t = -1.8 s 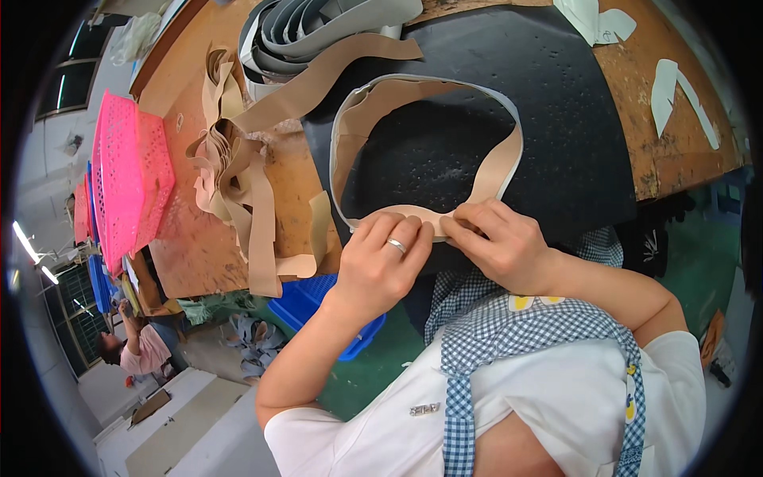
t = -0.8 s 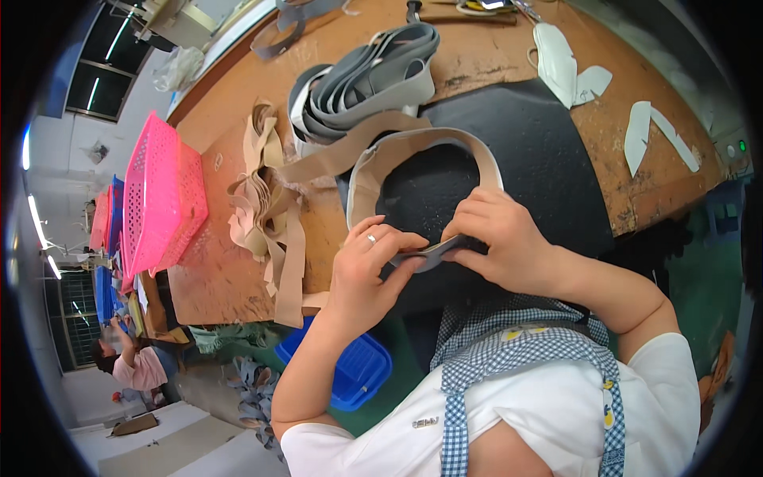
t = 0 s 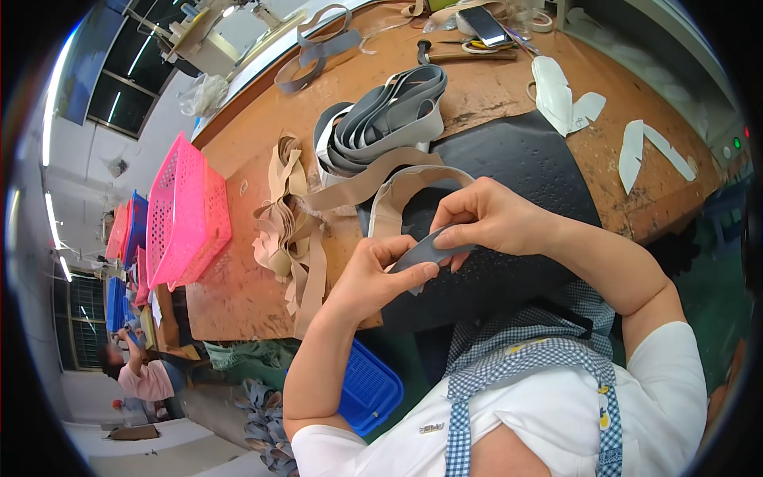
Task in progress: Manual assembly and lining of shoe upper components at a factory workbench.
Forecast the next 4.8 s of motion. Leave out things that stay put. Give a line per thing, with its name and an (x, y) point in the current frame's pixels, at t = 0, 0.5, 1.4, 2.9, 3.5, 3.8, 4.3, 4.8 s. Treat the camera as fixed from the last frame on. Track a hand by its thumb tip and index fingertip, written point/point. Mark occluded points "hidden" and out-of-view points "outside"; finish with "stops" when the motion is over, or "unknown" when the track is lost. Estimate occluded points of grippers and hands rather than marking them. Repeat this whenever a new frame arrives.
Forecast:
grey loop with tan lining: (420, 221) (410, 212) (437, 259) (445, 313) (452, 297) (455, 306) (456, 302) (463, 302)
left hand: (436, 268)/(431, 268) (420, 246)/(424, 253) (401, 212)/(396, 196) (426, 259)/(427, 255) (423, 260)/(414, 251) (444, 254)/(432, 249) (418, 250)/(412, 253) (423, 245)/(415, 252)
right hand: (438, 242)/(436, 243) (432, 235)/(433, 236) (431, 209)/(442, 202) (445, 255)/(458, 256) (462, 246)/(477, 250) (445, 247)/(458, 245) (459, 239)/(470, 241) (454, 241)/(453, 237)

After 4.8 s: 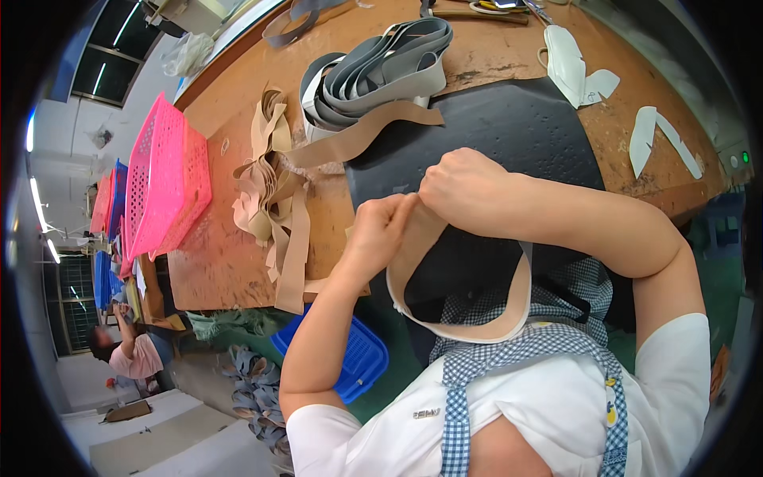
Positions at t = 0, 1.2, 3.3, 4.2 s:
grey loop with tan lining: (459, 272) (445, 219) outside outside
bundle of grey and white loops: (376, 76) (376, 76) (410, 81) (329, 67)
left hand: (419, 207)/(409, 214) (360, 216)/(350, 196) (380, 80)/(347, 53) (492, 74)/(485, 61)
right hand: (453, 204)/(452, 200) (461, 138)/(460, 130) (430, 60)/(435, 52) (556, 128)/(542, 110)

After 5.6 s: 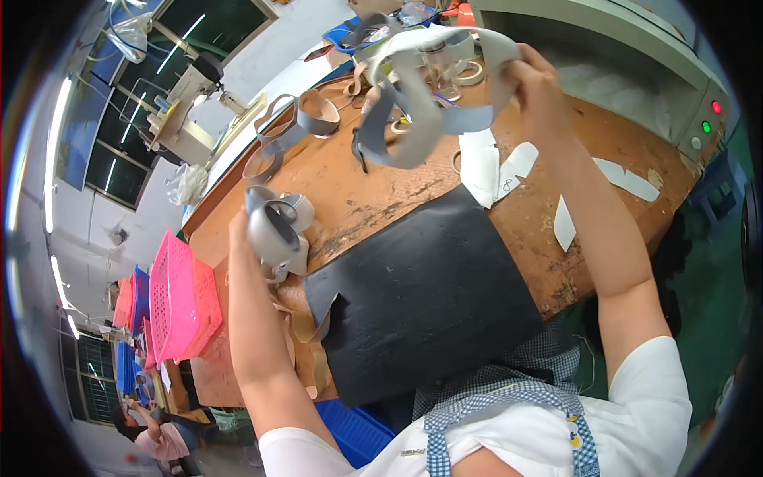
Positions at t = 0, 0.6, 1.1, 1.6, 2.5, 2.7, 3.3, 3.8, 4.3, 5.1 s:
bundle of grey and white loops: (278, 233) (296, 230) stops
grey and white loop: (417, 95) (365, 211) (407, 230) (412, 235) (414, 229) (418, 212) (431, 201) stops
grey and white loop: (399, 113) (345, 207) (389, 241) (385, 236) (348, 218) (351, 218) stops
grey and white loop: (465, 83) (445, 159) stops
smartphone: (418, 102) (418, 102) (418, 102) (418, 102) (418, 102) (418, 102) (416, 94) (415, 94) (472, 69) (486, 71)
left hand: (267, 186)/(281, 186) (336, 159)/(329, 168) (383, 236)/(367, 205) (375, 218)/(376, 216) (343, 217)/(384, 215) (353, 233)/(376, 235) (441, 296)/(435, 282) (447, 292)/(447, 288) stops
right hand: (502, 79)/(490, 69) (366, 200)/(347, 168) (429, 217)/(410, 210) (442, 202)/(438, 201) (362, 171)/(347, 164) (436, 157)/(431, 154) (419, 115)/(436, 100) (420, 117)/(434, 89) (465, 89)/(486, 57) (463, 92)/(493, 67)

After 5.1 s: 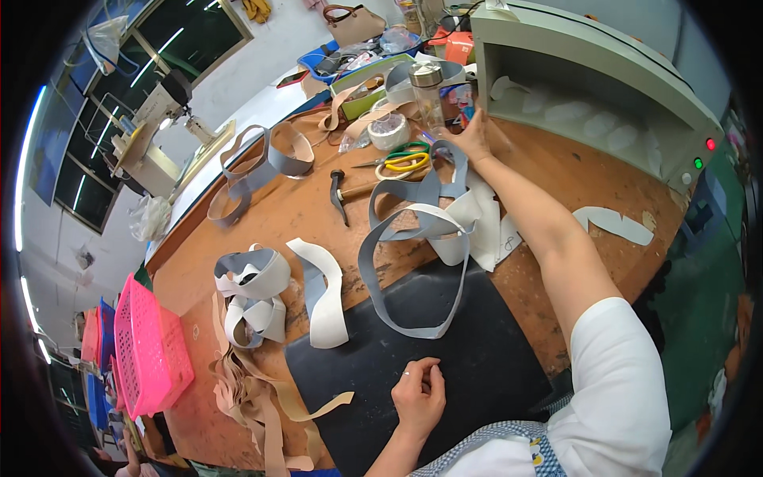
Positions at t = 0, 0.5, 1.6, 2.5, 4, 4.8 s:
smartphone: (460, 107) (441, 113) (459, 120) (447, 125) stops
white curved reinforcement piece: hidden hidden hidden hidden (465, 389) (492, 357)
left hand: (433, 367)/(434, 364) (430, 366)/(430, 363) (430, 365)/(431, 363) (421, 381)/(423, 379) (461, 382)/(456, 363) (464, 345)/(455, 322)
right hand: (436, 131)/(469, 103) (427, 142)/(454, 104) (452, 115)/(456, 115) (487, 69)/(492, 74) (479, 395)/(469, 377) (493, 359)/(482, 344)

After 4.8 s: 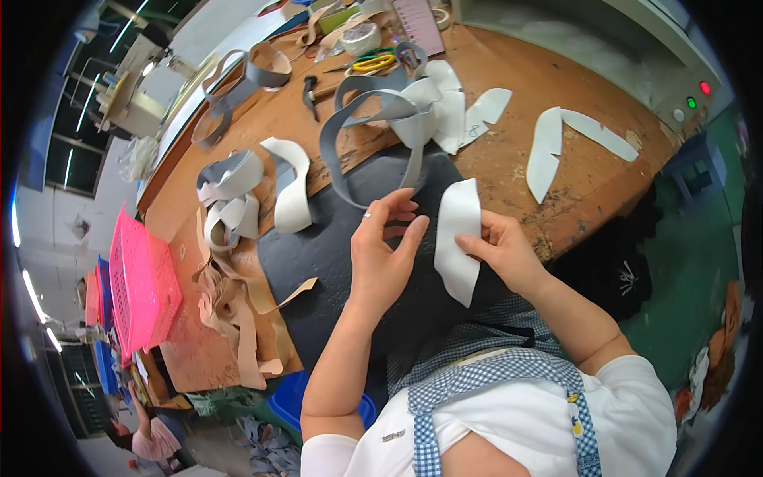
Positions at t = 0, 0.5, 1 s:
grey and white loop: (372, 149) (372, 149) (371, 170)
white curved reinforcement piece: (458, 241) (485, 269) (473, 223)
left hand: (424, 220)/(415, 195) (456, 288)/(468, 278) (395, 227)/(386, 219)
right hand: (458, 241)/(447, 227) (488, 223)/(453, 259) (473, 233)/(463, 218)

